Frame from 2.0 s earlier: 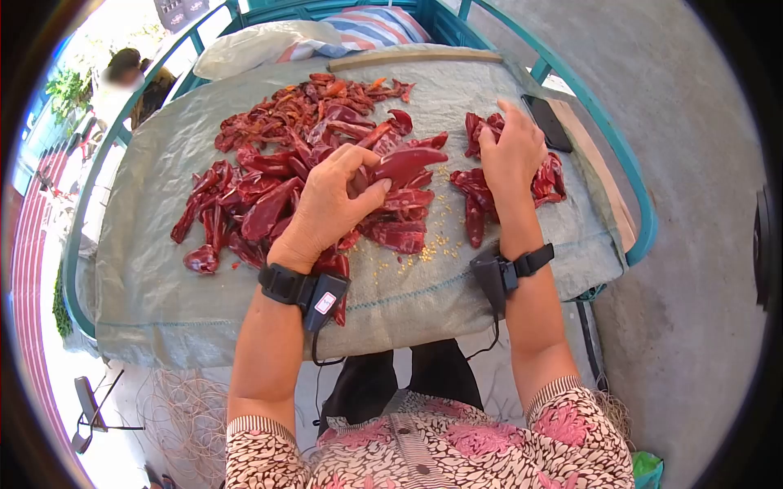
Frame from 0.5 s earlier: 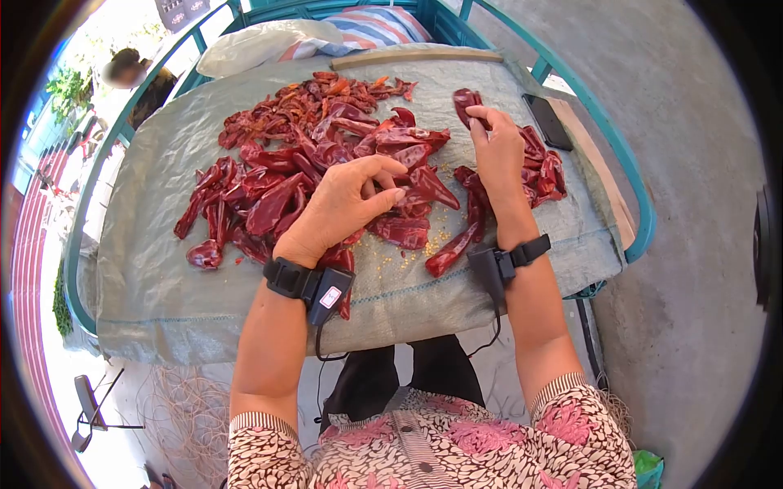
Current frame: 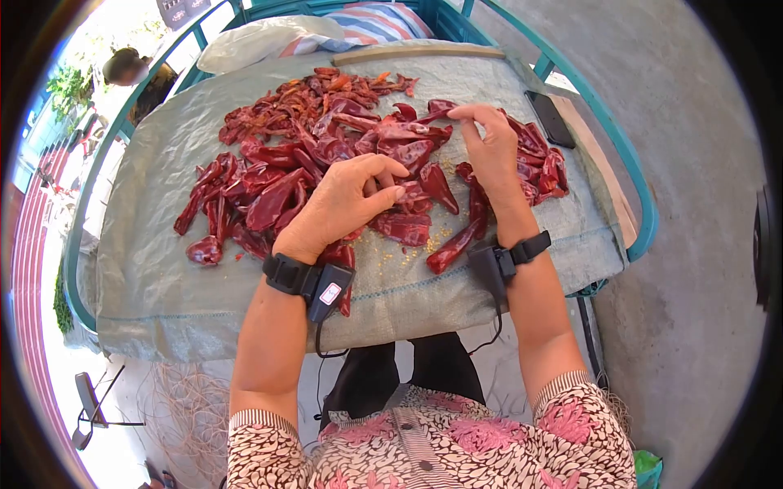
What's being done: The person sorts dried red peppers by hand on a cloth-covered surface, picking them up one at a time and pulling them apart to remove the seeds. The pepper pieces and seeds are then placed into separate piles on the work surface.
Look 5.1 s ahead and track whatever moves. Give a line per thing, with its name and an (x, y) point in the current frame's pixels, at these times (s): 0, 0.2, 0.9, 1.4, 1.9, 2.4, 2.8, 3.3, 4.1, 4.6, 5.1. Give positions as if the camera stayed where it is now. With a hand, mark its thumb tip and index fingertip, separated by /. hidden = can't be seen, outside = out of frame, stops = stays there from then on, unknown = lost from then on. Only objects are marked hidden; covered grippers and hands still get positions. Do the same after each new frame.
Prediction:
long glossy dried red pepper: (450, 249) (450, 249) (435, 262) (444, 154) (444, 154) (444, 154) (444, 154) (444, 154) hidden hidden hidden
left hand: (397, 194)/(403, 177) (387, 174)/(389, 162) (380, 173)/(379, 162) (386, 191)/(397, 168) (387, 195)/(397, 165) (386, 196)/(397, 166) (384, 196)/(394, 167) (386, 198)/(396, 169) (385, 195)/(394, 170) (386, 197)/(397, 170) (390, 195)/(401, 170)
right hand: (464, 120)/(455, 113) (478, 114)/(470, 107) (446, 273)/(435, 257) (463, 142)/(460, 118) (449, 120)/(445, 114) (488, 148)/(474, 133) (516, 165)/(500, 150) (483, 202)/(484, 180) (485, 196)/(491, 182) (495, 189)/(491, 176) (500, 154)/(503, 142)

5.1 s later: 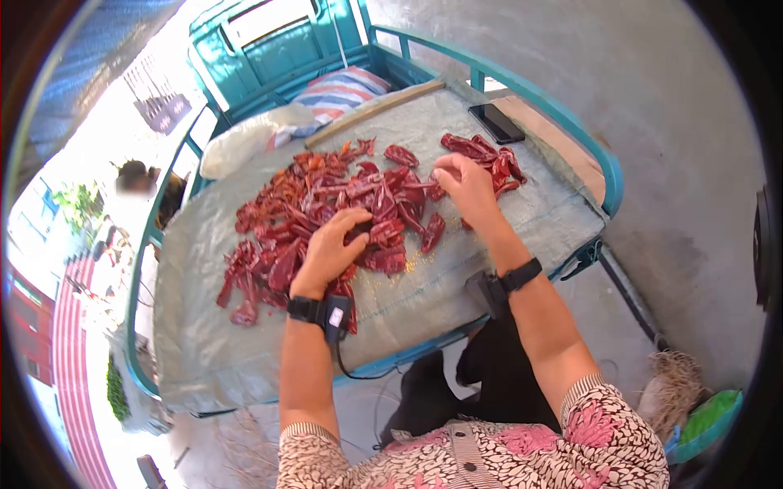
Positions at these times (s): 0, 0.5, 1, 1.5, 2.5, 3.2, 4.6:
red pepper with an orange end: hidden hidden (483, 183) (482, 181) (463, 173) (461, 186) (431, 224)
left hand: (365, 237)/(368, 217) (366, 228)/(372, 216) (438, 236)/(435, 213) (443, 221)/(444, 194) (440, 193)/(427, 172) (431, 207)/(422, 199) (423, 201)/(416, 182)
right hand: (439, 175)/(439, 165) (464, 167)/(461, 165) (478, 166)/(473, 165) (484, 160)/(479, 157) (462, 183)/(460, 172) (472, 191)/(468, 178) (448, 183)/(446, 176)

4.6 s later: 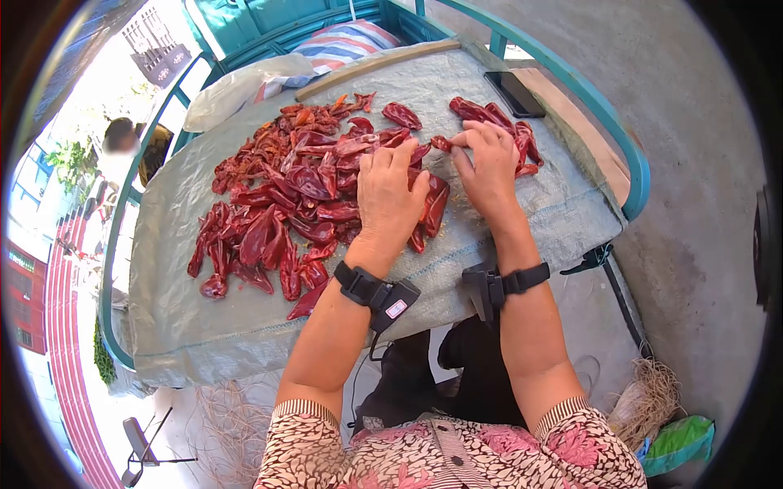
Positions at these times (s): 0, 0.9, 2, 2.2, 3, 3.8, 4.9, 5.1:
long smooth dried red pepper: hidden hidden (402, 139) (426, 144) (442, 149) (442, 149) hidden hidden
left hand: (422, 173)/(416, 150) (440, 193)/(441, 176) (393, 151)/(397, 135) (409, 155)/(414, 132) (414, 163)/(419, 151) (407, 159)/(412, 148) (407, 164)/(407, 147) (413, 157)/(402, 131)
right hand: (454, 154)/(453, 146) (482, 158)/(484, 145) (466, 149)/(460, 136) (455, 149)/(452, 135) (506, 174)/(513, 149) (500, 155)/(495, 123) (447, 158)/(449, 150) (435, 156)/(438, 149)

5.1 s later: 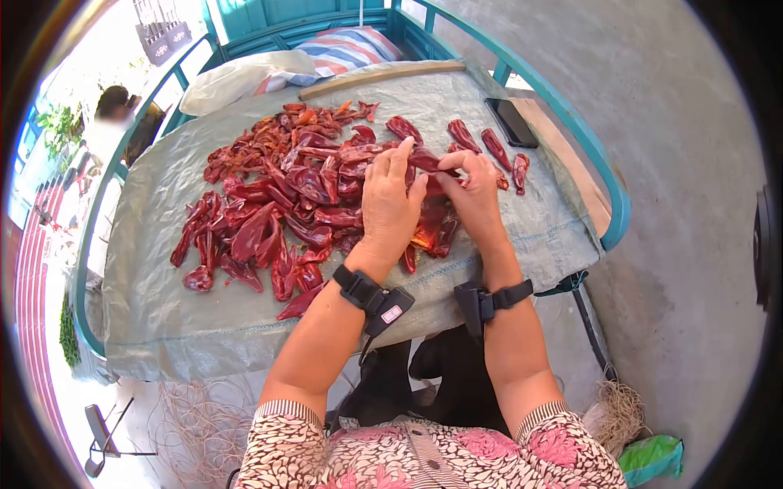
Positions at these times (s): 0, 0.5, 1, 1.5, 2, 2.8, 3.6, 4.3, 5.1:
tapered dried red pepper: (462, 134) (462, 134) (462, 134) (462, 134) (462, 134) (467, 115) (438, 166) hidden hidden
small wrinkled dried red pepper: (520, 172) (520, 172) (520, 172) (520, 172) (520, 172) (520, 172) (520, 172) (520, 172) (504, 179)
narrow crinkled dried red pepper: hidden hidden hidden (496, 179) (480, 194) (484, 191) (484, 191) (487, 247) (470, 218)
left hand: (419, 173)/(413, 148) (420, 180)/(414, 160) (421, 186)/(423, 176) (420, 180)/(428, 144) (415, 176)/(399, 143) (416, 181)/(414, 165) stops
right hand: (438, 175)/(442, 169) (463, 173)/(469, 164) (472, 167)/(475, 158) (444, 188)/(439, 178) (482, 161)/(488, 141) (488, 135)/(486, 126) (471, 157)/(469, 145) (472, 237)/(483, 216) (494, 158)/(494, 148)

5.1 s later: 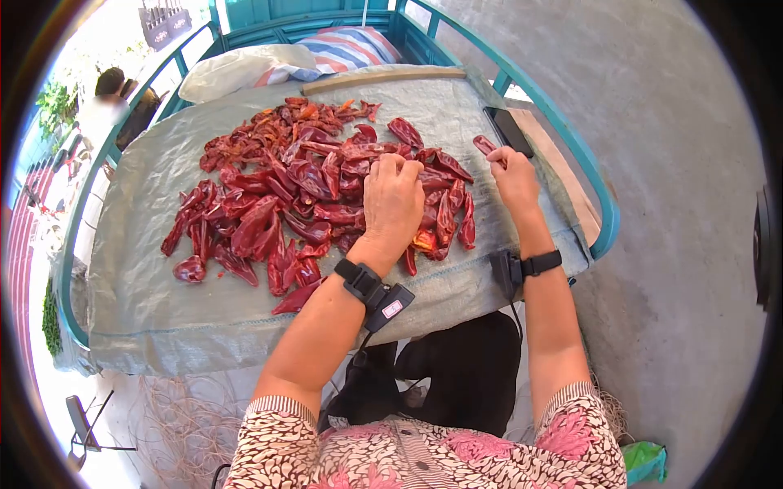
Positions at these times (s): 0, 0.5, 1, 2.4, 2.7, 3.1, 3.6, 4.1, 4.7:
slender dried red pepper: (487, 148) (464, 167) (494, 205) (517, 175) hidden hidden hidden hidden hidden
small wrinkled dried red pepper: (505, 185) (495, 190) (512, 172) (503, 160) stops
narrow crinkled dried red pepper: (467, 221) (467, 221) (467, 221) (467, 221) (467, 221) (467, 221) (467, 221) (487, 206) (507, 187)
left hand: (415, 183)/(417, 165) (427, 182)/(432, 162) (423, 184)/(428, 172) (429, 183)/(433, 173) (428, 183)/(434, 174) (428, 187)/(433, 177) stops
right hand: (492, 165)/(493, 156) (494, 163)/(487, 154) (507, 193)/(509, 182) (521, 183)/(526, 173) (474, 178)/(474, 159) (472, 183)/(467, 170) (476, 191)/(486, 181) (500, 183)/(513, 166) (458, 195)/(468, 172)

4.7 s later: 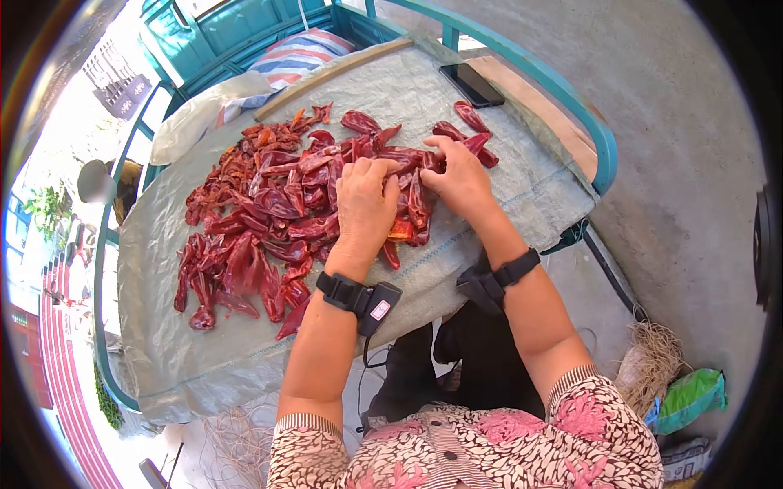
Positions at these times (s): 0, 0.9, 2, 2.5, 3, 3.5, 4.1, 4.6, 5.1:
red pepper with an orange end: (400, 230) (400, 230) (400, 230) (400, 230) (400, 230) (400, 230) (402, 230) (415, 157) (418, 181)
wide flat dried red pepper: hidden (393, 167) (407, 146) (449, 137) (449, 137) (449, 137) (449, 137) hidden hidden
left hand: (391, 179)/(392, 165) (400, 192)/(393, 176) (397, 169)/(376, 135) (409, 199)/(397, 160) (409, 182)/(403, 155) (403, 170)/(394, 127) (357, 164)/(360, 137) (364, 162)/(365, 143) (403, 198)/(396, 184)
right hand: (424, 171)/(429, 143) (407, 180)/(403, 154) (434, 150)/(428, 137) (419, 192)/(421, 160) (425, 174)/(411, 153) (444, 176)/(421, 162) (430, 232)/(410, 215) (430, 174)/(425, 162) (428, 228)/(418, 216)

